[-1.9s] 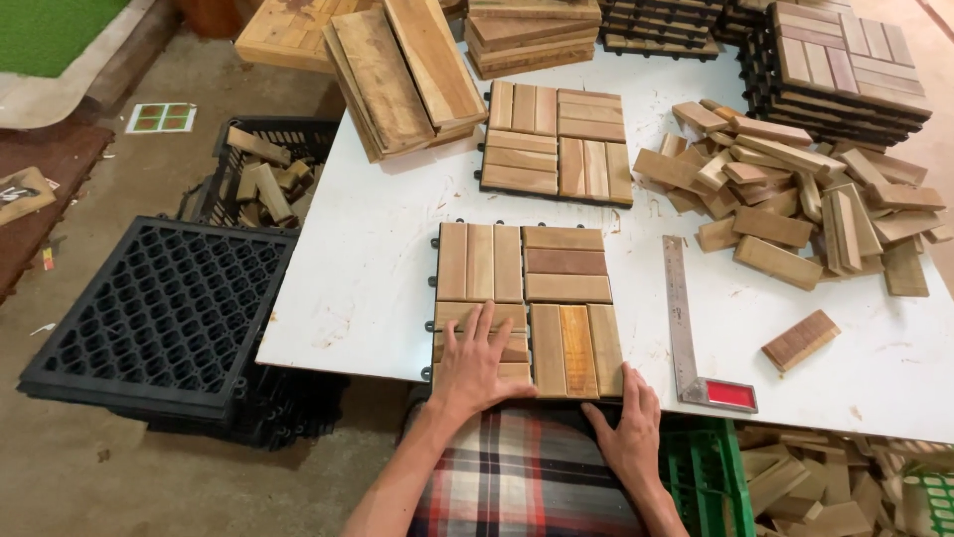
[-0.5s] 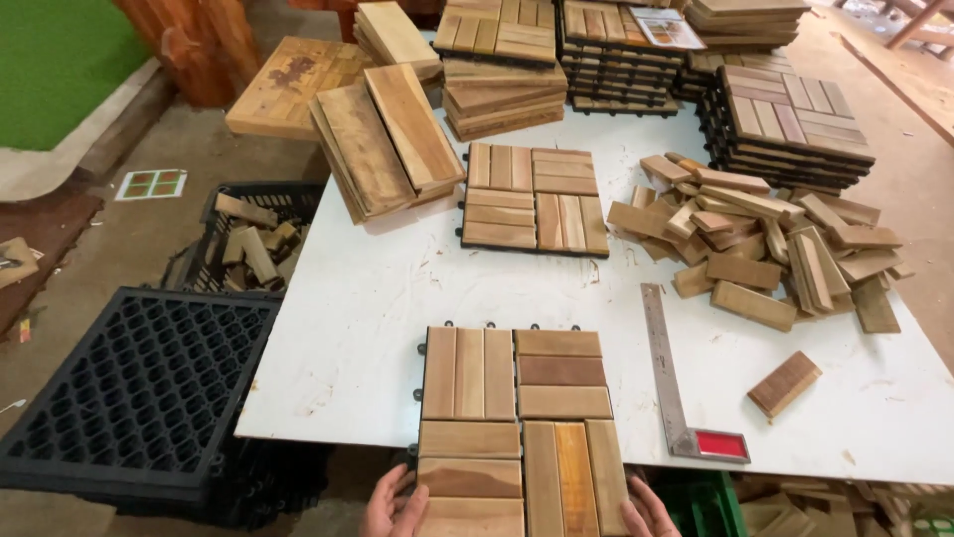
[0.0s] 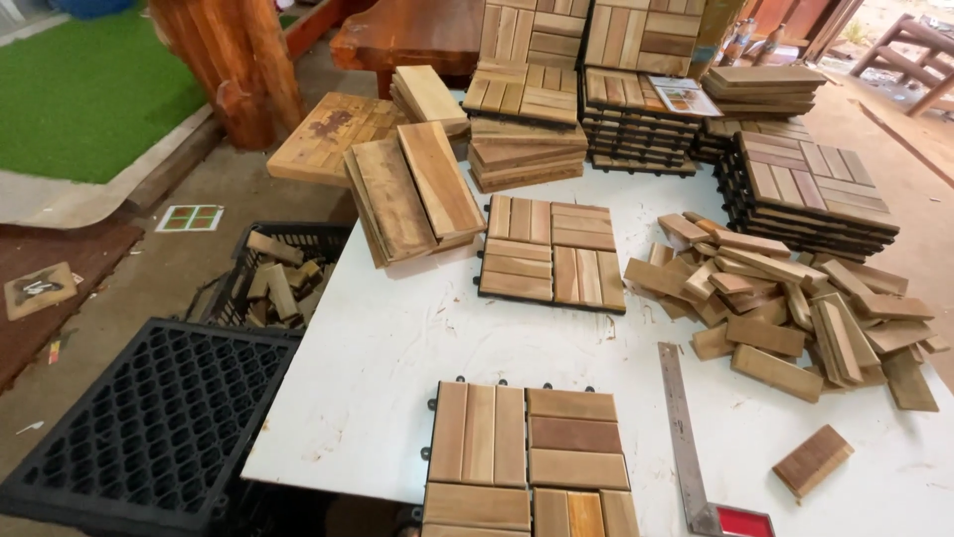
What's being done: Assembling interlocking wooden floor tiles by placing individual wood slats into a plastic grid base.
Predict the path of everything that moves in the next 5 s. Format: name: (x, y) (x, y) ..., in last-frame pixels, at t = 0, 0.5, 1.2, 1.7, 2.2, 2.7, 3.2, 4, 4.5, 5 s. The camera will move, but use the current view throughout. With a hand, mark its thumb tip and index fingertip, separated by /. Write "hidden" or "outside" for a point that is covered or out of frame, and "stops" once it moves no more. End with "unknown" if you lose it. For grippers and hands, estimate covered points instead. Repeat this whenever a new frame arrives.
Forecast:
wooden floor tile with an orange slat: (541, 404) (555, 347) (565, 242) (564, 239) (576, 255) (572, 249) stops

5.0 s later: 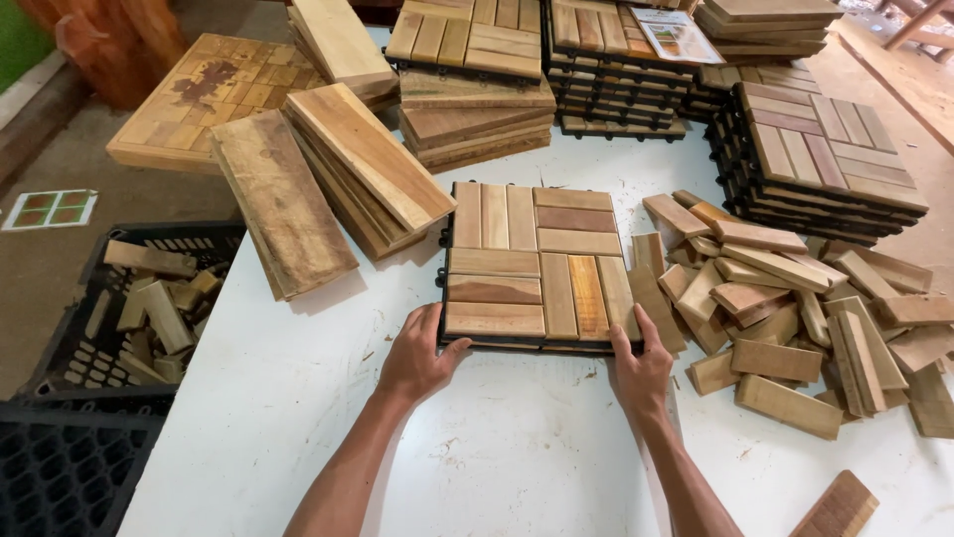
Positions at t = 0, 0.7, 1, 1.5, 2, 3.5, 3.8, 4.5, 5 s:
stack of long two-tone wooden planks: (368, 158) (368, 158) (368, 158) (368, 158) (365, 153) (303, 180) stops
left hand: (473, 338)/(445, 307) (474, 339)/(442, 308) (477, 352)/(441, 315) (475, 343)/(434, 305) (466, 331)/(431, 299) (443, 346)/(439, 312) (464, 339)/(441, 303) (469, 346)/(434, 308) (470, 344)/(431, 305)
right hand: (616, 323)/(638, 302) (610, 323)/(639, 316) (605, 320)/(636, 312) (547, 292)/(564, 269) (406, 174)/(420, 171) (370, 302)/(405, 242) (594, 344)/(649, 322) (603, 362)/(640, 335) (589, 366)/(632, 329)

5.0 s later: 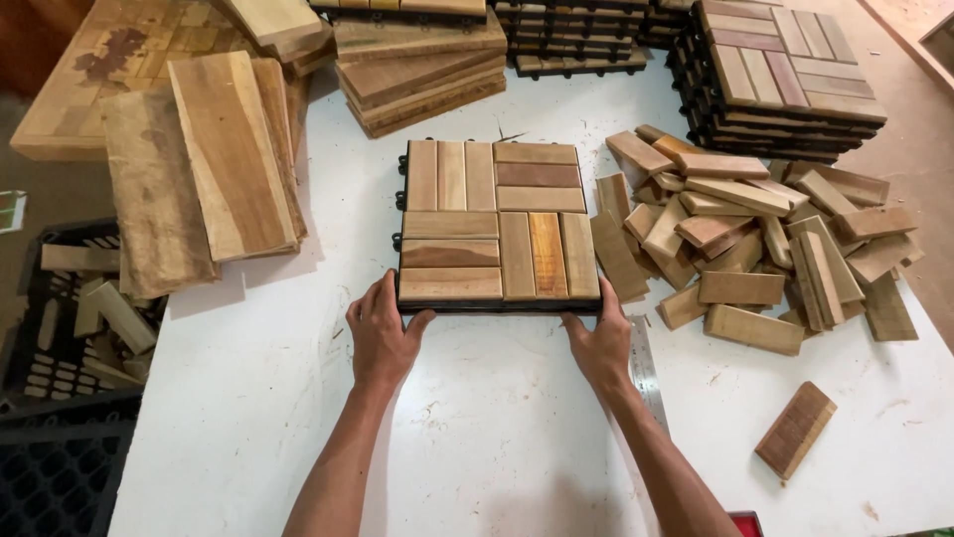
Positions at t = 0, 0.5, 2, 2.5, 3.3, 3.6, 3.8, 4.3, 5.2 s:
left hand: (436, 308)/(393, 273) (428, 302)/(382, 265) (426, 303)/(383, 269) (426, 303)/(382, 269) (427, 308)/(383, 275) (427, 306)/(385, 273) (428, 305)/(383, 272) (520, 432)/(499, 383) outside
right hand: (558, 315)/(596, 274) (551, 308)/(588, 269) (518, 302)/(527, 273) (501, 314)/(502, 284) (540, 317)/(595, 280) (538, 317)/(597, 280) (537, 316)/(594, 278) (541, 309)/(596, 274) (498, 488)/(477, 463)

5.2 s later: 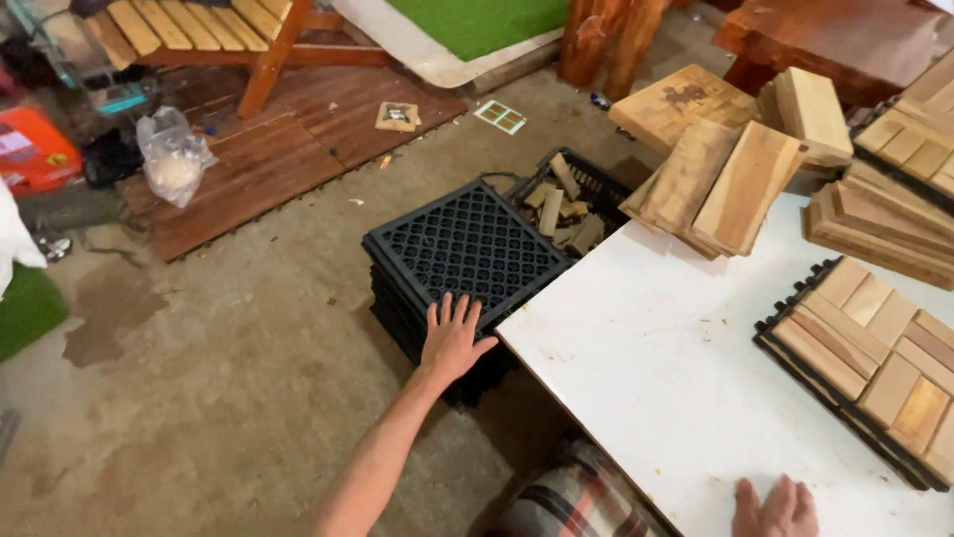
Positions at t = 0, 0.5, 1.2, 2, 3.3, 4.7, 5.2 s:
black plastic grid base: (468, 254) (474, 259) (457, 257) (662, 369) (728, 478) (735, 476) (744, 482)
left hand: (497, 339)/(477, 301) (488, 345)/(480, 306) (485, 337)/(482, 303) (606, 437)/(613, 433) (665, 432)/(650, 435) (660, 434)/(631, 437) (666, 432)/(643, 438)
right hand: (730, 514)/(742, 480) (507, 346)/(508, 334) (479, 296)/(492, 288) (756, 506)/(762, 473) outside outside outside

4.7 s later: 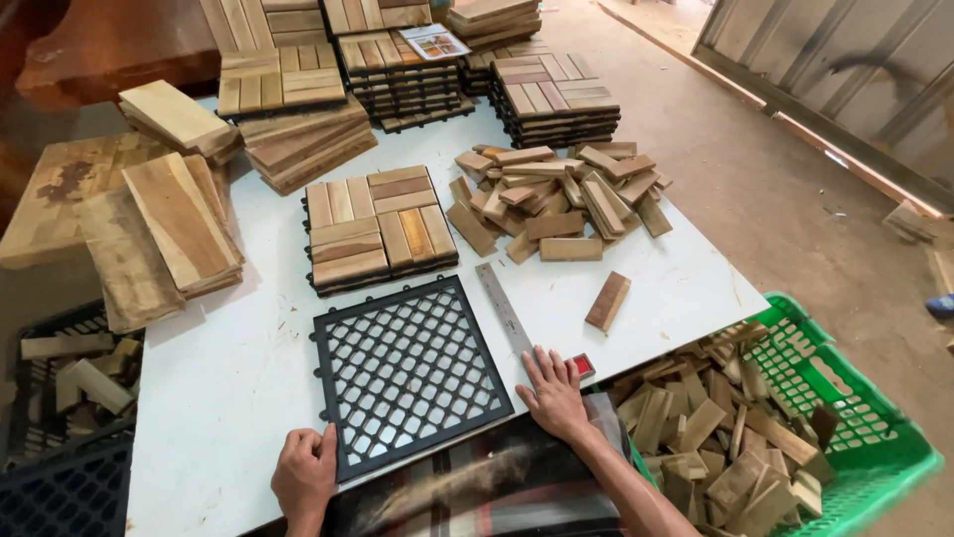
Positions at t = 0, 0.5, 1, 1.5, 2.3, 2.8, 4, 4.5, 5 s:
black plastic grid base: (408, 370) (410, 373) (410, 373) (405, 371) (387, 339) stops
pile of short wooden slats: (558, 197) (558, 197) (558, 197) (558, 197) (558, 197) (558, 197) (556, 207) (575, 246) (572, 246)
left hand: (331, 430)/(320, 458) (331, 424)/(322, 451) (331, 422)/(320, 449) (321, 417)/(314, 435) unknown
right hand: (518, 388)/(524, 354) (509, 360)/(517, 342) (509, 356)/(515, 337) (501, 368)/(511, 341) (568, 404)/(562, 416) (558, 379)/(565, 385) (502, 157)/(514, 166) (529, 206)/(534, 210) (504, 176)/(521, 155)

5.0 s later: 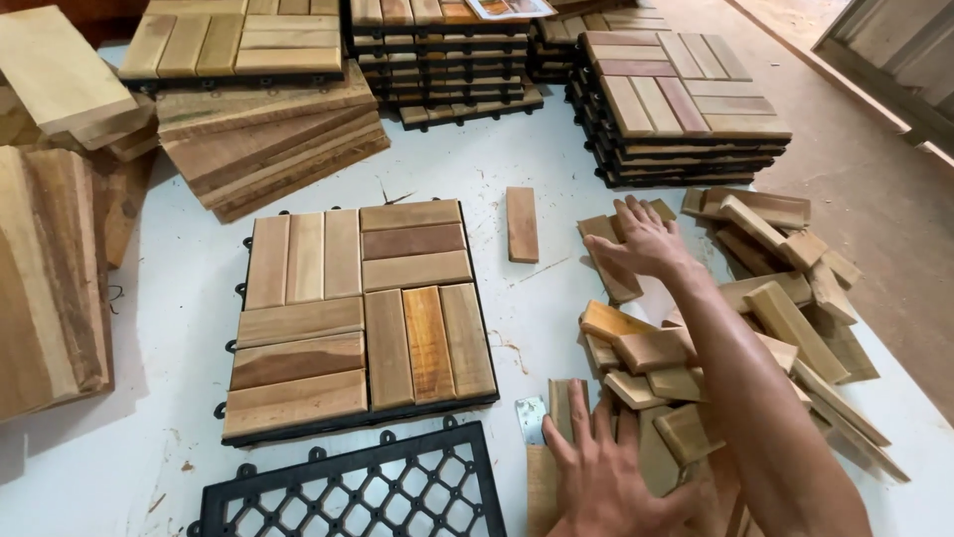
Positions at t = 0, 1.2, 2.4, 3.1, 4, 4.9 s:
black plastic grid base: (355, 500) (355, 500) outside outside stops
pile of short wooden slats: (701, 395) (724, 411) (733, 442) stops
short light wooden slat: (522, 224) (538, 352) outside outside stops
left hand: (708, 476)/(635, 393) (666, 485)/(632, 450) outside outside outside outside
right hand: (589, 242)/(618, 203) (566, 337)/(545, 329) outside outside outside outside

